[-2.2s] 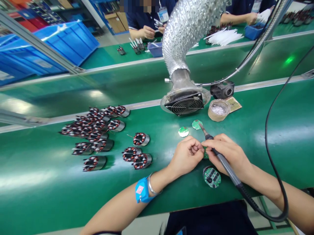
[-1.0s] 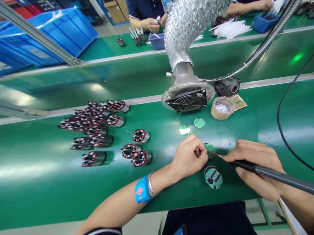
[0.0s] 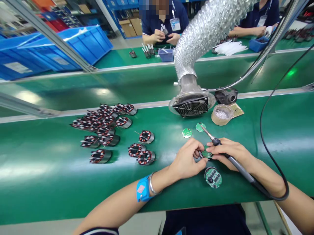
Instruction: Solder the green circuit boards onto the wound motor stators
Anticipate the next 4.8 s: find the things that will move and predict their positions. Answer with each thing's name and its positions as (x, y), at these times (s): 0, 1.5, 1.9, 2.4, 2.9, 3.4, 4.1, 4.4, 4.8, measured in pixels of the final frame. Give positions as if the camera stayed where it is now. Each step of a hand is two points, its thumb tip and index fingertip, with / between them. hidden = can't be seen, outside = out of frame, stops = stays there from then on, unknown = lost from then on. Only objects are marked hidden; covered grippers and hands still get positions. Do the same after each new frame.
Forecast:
soldering iron: (231, 159) (225, 152) (225, 152) (228, 149) (225, 152) (223, 155) (219, 160) (223, 156) (222, 156)
stator with green circuit board: (206, 154) (208, 148) (208, 149) stops
left hand: (205, 160)/(204, 152) (211, 156)/(205, 145) (209, 155)/(203, 147) (214, 163)/(214, 147) (211, 157)/(215, 143) (208, 157)/(213, 145) (215, 159)/(215, 143) (210, 153)/(205, 143) (203, 145)/(201, 149)
right hand: (215, 157)/(212, 155) (211, 153)/(208, 145) (209, 154)/(208, 146) (209, 154)/(211, 142) (211, 159)/(213, 144) (209, 159)/(213, 145) (211, 158)/(214, 137) (209, 158)/(211, 138) (209, 158)/(210, 141)

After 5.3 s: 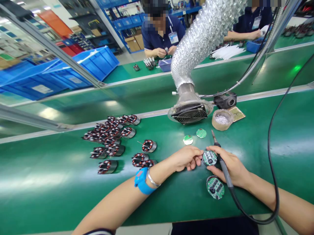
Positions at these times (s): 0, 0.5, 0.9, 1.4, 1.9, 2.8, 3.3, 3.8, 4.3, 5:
soldering iron: (223, 164) (221, 164) (222, 165) (222, 167) (230, 164) (229, 164) (232, 161) (241, 157) (240, 163) (228, 158)
stator with green circuit board: (210, 158) (215, 158) (215, 160) (214, 164) (209, 164) (210, 166) (211, 166) (211, 168) (213, 164) (187, 131)
stator with green circuit board: (215, 187) (215, 187) (215, 187) (215, 187) (215, 187) (215, 187) (215, 187) (213, 186) (173, 162) (160, 149)
left hand: (205, 151)/(200, 159) (199, 157)/(200, 160) (206, 160)/(201, 154) (206, 160)/(201, 154) (206, 165)/(208, 153) (203, 164)/(206, 154) (206, 173)/(210, 152) (222, 210)/(218, 176) (160, 157)/(183, 156) (144, 149)/(171, 148)
right hand: (211, 166)/(210, 148) (210, 168)/(208, 150) (210, 168)/(208, 150) (209, 169)/(208, 149) (214, 164)/(211, 152) (213, 167)/(213, 159) (215, 167)/(215, 154) (224, 152)/(221, 144) (224, 159)/(221, 151) (222, 159)/(216, 154)

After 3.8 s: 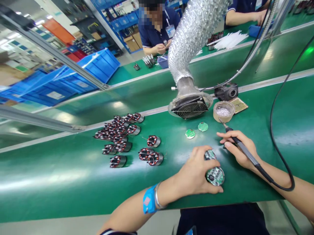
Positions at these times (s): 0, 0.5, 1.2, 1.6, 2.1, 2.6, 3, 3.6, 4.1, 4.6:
soldering iron: (242, 148) (241, 153) (230, 149) (231, 151) (229, 149) (228, 154) (224, 160) (227, 158) stops
stator with green circuit board: (210, 157) (197, 145) (181, 121) (146, 93) (153, 89) (135, 103) stops
stator with green circuit board: (215, 176) (175, 154) (161, 143) (151, 117) (157, 98) stops
wound motor stator: (153, 141) (153, 141) (153, 141) (153, 141) (153, 141) (170, 151) (212, 159) (213, 155) stops
left hand: (224, 197)/(220, 167) (161, 150)/(185, 149) (147, 143)/(172, 142) (155, 123)/(154, 115) (167, 109)/(160, 97) (173, 156)/(171, 142) (200, 162)/(209, 153) (215, 168)/(212, 170) (209, 153)/(204, 159) (192, 139)/(191, 134)
right hand: (225, 143)/(223, 136) (225, 150)/(222, 143) (224, 151)/(217, 146) (223, 148)/(216, 143) (222, 151)/(216, 146) (219, 151)/(213, 149) (214, 168)/(210, 152) (212, 162)/(214, 141) (214, 163)/(214, 144) (215, 163)/(213, 145)

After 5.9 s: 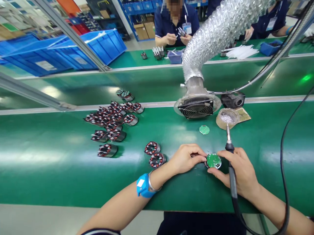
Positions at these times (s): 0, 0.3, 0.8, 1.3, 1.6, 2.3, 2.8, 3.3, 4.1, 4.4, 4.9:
soldering iron: (232, 171) (229, 164) (229, 170) (236, 170) (263, 201) (248, 208) (258, 206) (233, 177) (234, 181) (268, 204) (265, 206)
left hand: (207, 160)/(207, 158) (208, 164)/(207, 163) (209, 161)/(206, 162) (209, 162)/(208, 164) (209, 162)/(208, 164) (209, 162)/(208, 164) (209, 162)/(208, 164) (207, 169)/(209, 169) (208, 165)/(208, 167) (210, 167)/(210, 169) (210, 167)/(211, 169)
right hand: (212, 168)/(217, 155) (211, 171)/(215, 151) (216, 162)/(211, 157) (220, 162)/(215, 156) (244, 186)/(233, 170) (232, 193)/(223, 180) (241, 191)/(232, 179) (221, 166)/(214, 161) (224, 167)/(213, 163) (247, 191)/(234, 174) (245, 194)/(234, 185)

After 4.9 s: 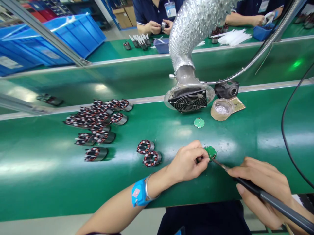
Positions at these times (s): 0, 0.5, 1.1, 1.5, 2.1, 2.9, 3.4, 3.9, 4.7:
soldering iron: (262, 195) (261, 195) (268, 195) (256, 200) (256, 201) (250, 180) (251, 209) (250, 206) (250, 143)
right hand: (242, 183)/(231, 177) (242, 183)/(231, 177) (249, 183)/(236, 175) (242, 187)/(229, 183) (241, 186)/(229, 183) (234, 171)/(225, 157) (235, 188)/(224, 184) (244, 195)/(231, 192) (232, 135)/(228, 128)

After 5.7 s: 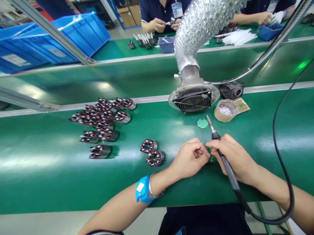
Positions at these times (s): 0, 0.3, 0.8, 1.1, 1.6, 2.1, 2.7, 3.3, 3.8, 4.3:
soldering iron: (225, 162) (225, 161) (257, 164) (254, 168) (254, 181) (263, 170) (228, 161) (227, 165) (228, 167) (234, 163)
wound motor stator: (211, 159) (211, 159) (211, 158) (211, 159) (211, 158) (211, 159) (200, 156) (199, 157) (198, 157) (208, 160)
left hand: (209, 156)/(207, 158) (205, 155)/(204, 156) (205, 154)/(205, 157) (205, 154)/(204, 156) (205, 154)/(204, 157) (204, 155)/(205, 157) (208, 161)/(206, 153) (205, 160)/(205, 153) (204, 160)/(203, 154) (211, 169)/(214, 158)
right hand: (216, 153)/(206, 147) (215, 156)/(206, 146) (241, 162)/(230, 158) (240, 166)/(228, 161) (238, 173)/(224, 171) (245, 162)/(235, 150) (210, 150)/(206, 150) (213, 161)/(207, 156) (210, 161)/(210, 153) (210, 178)/(214, 148)

